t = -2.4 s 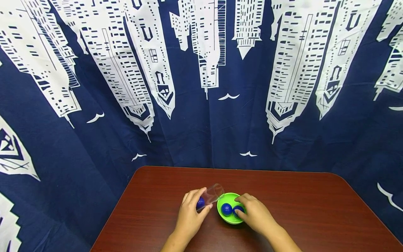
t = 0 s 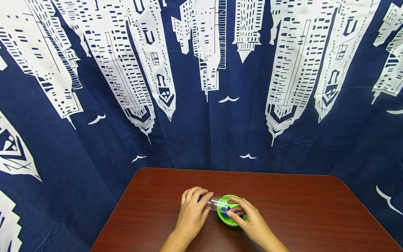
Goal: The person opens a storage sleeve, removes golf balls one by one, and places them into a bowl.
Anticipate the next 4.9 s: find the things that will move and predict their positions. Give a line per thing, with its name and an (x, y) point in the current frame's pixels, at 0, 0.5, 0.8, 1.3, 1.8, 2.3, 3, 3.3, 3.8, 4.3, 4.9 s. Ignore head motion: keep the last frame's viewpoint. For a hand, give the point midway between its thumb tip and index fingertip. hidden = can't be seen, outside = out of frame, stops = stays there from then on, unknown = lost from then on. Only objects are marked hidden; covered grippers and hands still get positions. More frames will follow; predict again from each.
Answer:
clear plastic sleeve tube: (213, 203) (213, 203) (213, 203) (213, 204) (213, 203) (213, 205) (212, 204) (211, 203) (209, 202) (206, 201) (203, 201)
blue golf ball: (200, 199) (201, 199) (205, 200) (227, 206) (227, 207) (228, 206) (229, 204) (230, 203) (232, 206) (231, 210) (232, 215)

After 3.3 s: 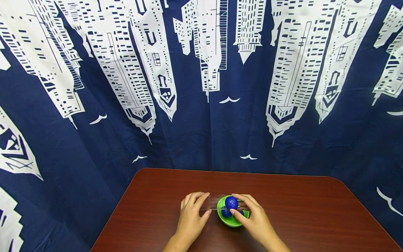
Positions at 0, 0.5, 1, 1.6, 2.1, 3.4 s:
clear plastic sleeve tube: (212, 204) (209, 202) (206, 201) (204, 201) (203, 204) (202, 206)
blue golf ball: (231, 203) (233, 206) (232, 211) (232, 215) stops
right hand: (235, 203) (236, 205) (234, 211) (234, 214) (234, 216) (232, 217)

